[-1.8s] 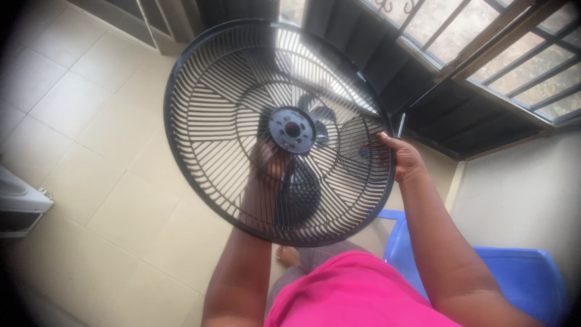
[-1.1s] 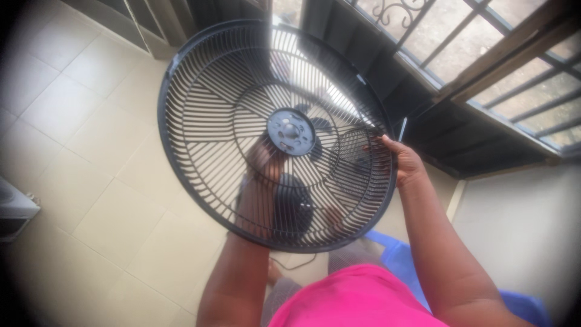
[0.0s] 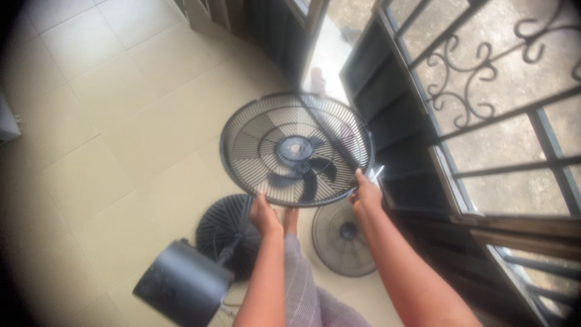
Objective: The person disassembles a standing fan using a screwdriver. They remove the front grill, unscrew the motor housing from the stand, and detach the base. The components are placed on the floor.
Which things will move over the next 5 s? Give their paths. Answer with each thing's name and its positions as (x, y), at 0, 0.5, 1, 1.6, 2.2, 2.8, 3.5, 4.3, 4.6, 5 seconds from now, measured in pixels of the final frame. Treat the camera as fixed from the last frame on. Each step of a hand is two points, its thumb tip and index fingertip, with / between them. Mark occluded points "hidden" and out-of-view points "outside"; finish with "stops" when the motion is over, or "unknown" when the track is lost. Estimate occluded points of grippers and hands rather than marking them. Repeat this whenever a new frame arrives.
black round fan grill with open hub: (296, 149) (280, 147) (270, 123) (294, 111) stops
black fan stand with motor housing: (184, 283) (184, 283) (184, 283) (184, 283) (184, 283) (184, 283) (232, 235) (23, 174) outside (38, 113)
black-handled screwdriver: (376, 175) hidden hidden (314, 148) (308, 170) (322, 185) hidden hidden hidden (108, 116)
left hand: (261, 191)/(268, 195) (253, 187)/(259, 187) (253, 192)/(259, 187) (269, 203)/(275, 199) (262, 185)/(270, 179) (284, 198)/(294, 190) (196, 251)/(222, 253) outside/(61, 176) outside/(26, 170) outside/(21, 125)
right hand: (358, 171)/(358, 177) (329, 175)/(330, 175) (303, 152)/(304, 152) (310, 141)/(310, 141) (300, 161)/(293, 158) (307, 184)/(297, 176) (252, 232)/(244, 234) (64, 183)/(66, 168) (40, 163)/(25, 166) (84, 129)/(78, 129)

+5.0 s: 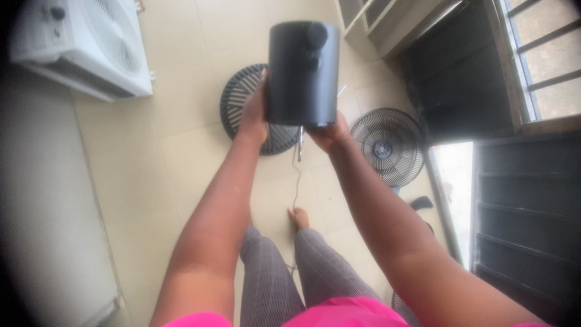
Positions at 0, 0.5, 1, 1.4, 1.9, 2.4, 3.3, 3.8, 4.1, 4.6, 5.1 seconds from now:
black fan stand with motor housing: (302, 75) (289, 41) (274, 58) stops
black-handled screwdriver: (340, 94) (320, 53) (319, 51) (353, 91) (367, 146) (353, 145) (359, 135) (339, 142) (318, 164) (349, 120) (367, 84)
black power cord with plug: (296, 195) (296, 195) (296, 195) (296, 195) (296, 195) (296, 195) (296, 195) (296, 195) (304, 192) (326, 147) (339, 122)
left hand: (263, 71)/(277, 80) (252, 31)/(268, 40) (253, 32)/(269, 43) (274, 62)/(284, 72) (329, 105)/(335, 112) (336, 115)/(343, 122) (339, 118)/(343, 125) (334, 112)/(334, 117) (340, 113)/(339, 119) (335, 124)/(336, 121) (349, 91)/(345, 99)
right hand: (316, 98)/(307, 96) (305, 59)/(299, 62) (314, 36)/(304, 36) (351, 80)/(344, 81) (361, 140)/(361, 140) (346, 143)/(347, 143) (352, 133)/(354, 133) (332, 141)/(334, 140) (320, 167)/(321, 167) (343, 118)/(343, 120) (361, 80)/(356, 82)

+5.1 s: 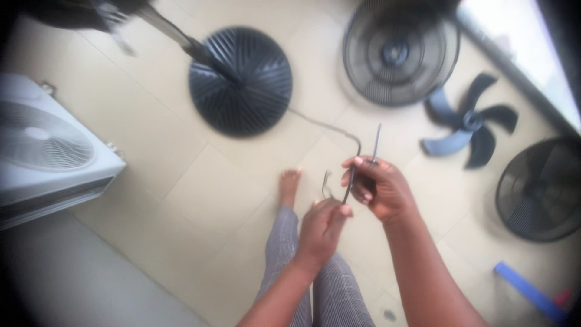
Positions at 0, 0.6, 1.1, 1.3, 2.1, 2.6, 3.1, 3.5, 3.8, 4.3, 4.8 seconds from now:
black-handled screwdriver: (373, 163) (386, 304) (365, 300) (329, 262) (259, 227) (221, 210) (133, 241) (103, 254) (94, 250) (87, 246) (96, 246)
black power cord with plug: (351, 177) (286, 210) (290, 215) (294, 203) (271, 182) (267, 224) stops
small metal screws: hidden hidden hidden hidden hidden hidden hidden (81, 279) (67, 277) (55, 275) (42, 272)
left hand: (344, 207)/(345, 215) outside outside (218, 316)/(200, 311) (244, 192)/(238, 192) (179, 185)/(212, 186) (158, 249)/(159, 235) (128, 260)/(119, 245) (111, 258)/(105, 244) (115, 248)/(115, 242) (84, 253)/(83, 248)
right hand: (359, 160)/(349, 165) (357, 308)/(343, 304) (342, 298)/(327, 293) (306, 262)/(294, 257) (243, 222)/(240, 221) (208, 209)/(209, 212) (125, 245)/(130, 250) (94, 258)/(101, 260) (83, 254)/(91, 254) (79, 252)/(85, 253) (89, 250)/(94, 252)

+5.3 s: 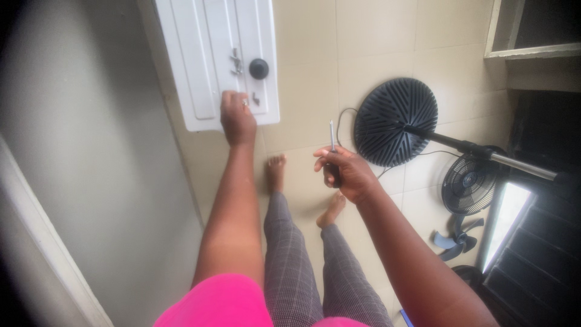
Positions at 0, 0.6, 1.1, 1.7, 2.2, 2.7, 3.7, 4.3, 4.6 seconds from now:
black-handled screwdriver: (333, 154) (337, 158) (354, 176) (415, 282) outside outside (438, 313) (442, 305) (442, 307)
small metal screws: (244, 103) (316, 202) stops
left hand: (243, 106)/(245, 98) (236, 111)/(239, 89) (269, 114)/(270, 104) (402, 201)/(416, 201) outside outside (418, 252)/(419, 248) (427, 236)/(436, 237) (426, 246)/(425, 243)
right hand: (324, 152)/(319, 155) (328, 154)/(323, 157) (346, 169)/(340, 171) (419, 275)/(409, 271) outside outside (441, 311)/(438, 308) (444, 302)/(441, 299) (445, 305)/(442, 301)

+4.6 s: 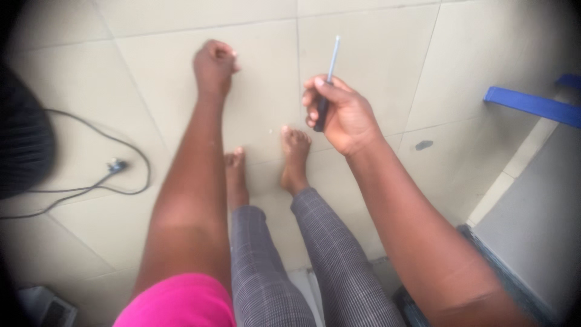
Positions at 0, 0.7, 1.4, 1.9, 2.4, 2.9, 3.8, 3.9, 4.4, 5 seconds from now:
black-handled screwdriver: (328, 84) outside hidden outside outside outside outside hidden hidden hidden
small metal screw: (232, 56) (279, 126) hidden hidden (153, 299) (150, 300) hidden hidden hidden hidden
left hand: (236, 53)/(232, 53) outside/(168, 305) unknown
right hand: (318, 78)/(311, 86) outside unknown

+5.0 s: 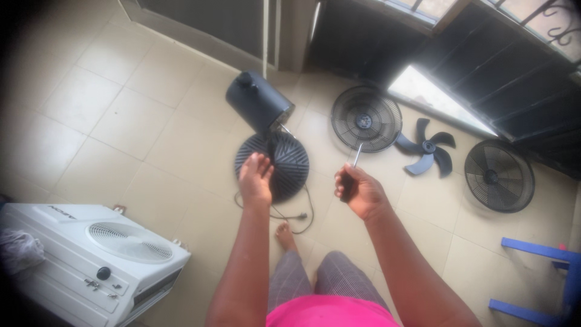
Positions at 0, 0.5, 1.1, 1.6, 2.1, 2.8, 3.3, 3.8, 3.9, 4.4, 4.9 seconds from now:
black fan stand with motor housing: (259, 103) (261, 111) (258, 122) (274, 148) (281, 159) (303, 232) (309, 243) (285, 181) (280, 172) (273, 130) (270, 111)
black-handled screwdriver: (351, 171) (312, 142) (299, 151) (316, 179) (316, 138) (327, 190) (327, 196) (313, 159) (313, 155) (311, 123) (306, 110)
left hand: (253, 157)/(255, 154) (247, 128)/(249, 135) (247, 139)/(251, 142) (256, 166)/(261, 162) (284, 185)/(264, 171) (310, 277)/(279, 228) (288, 255)/(285, 225) (262, 191)/(268, 177) (261, 186)/(263, 172) (260, 144)/(254, 140) (280, 142)/(242, 123)
right hand: (348, 166)/(346, 173) (301, 146)/(299, 143) (290, 159)/(288, 158) (302, 194)/(297, 190) (302, 139)/(295, 134) (311, 197)/(298, 196) (313, 206)/(303, 206) (299, 161)/(292, 166) (298, 156)/(291, 161) (299, 124)/(291, 131) (297, 110)/(287, 120)

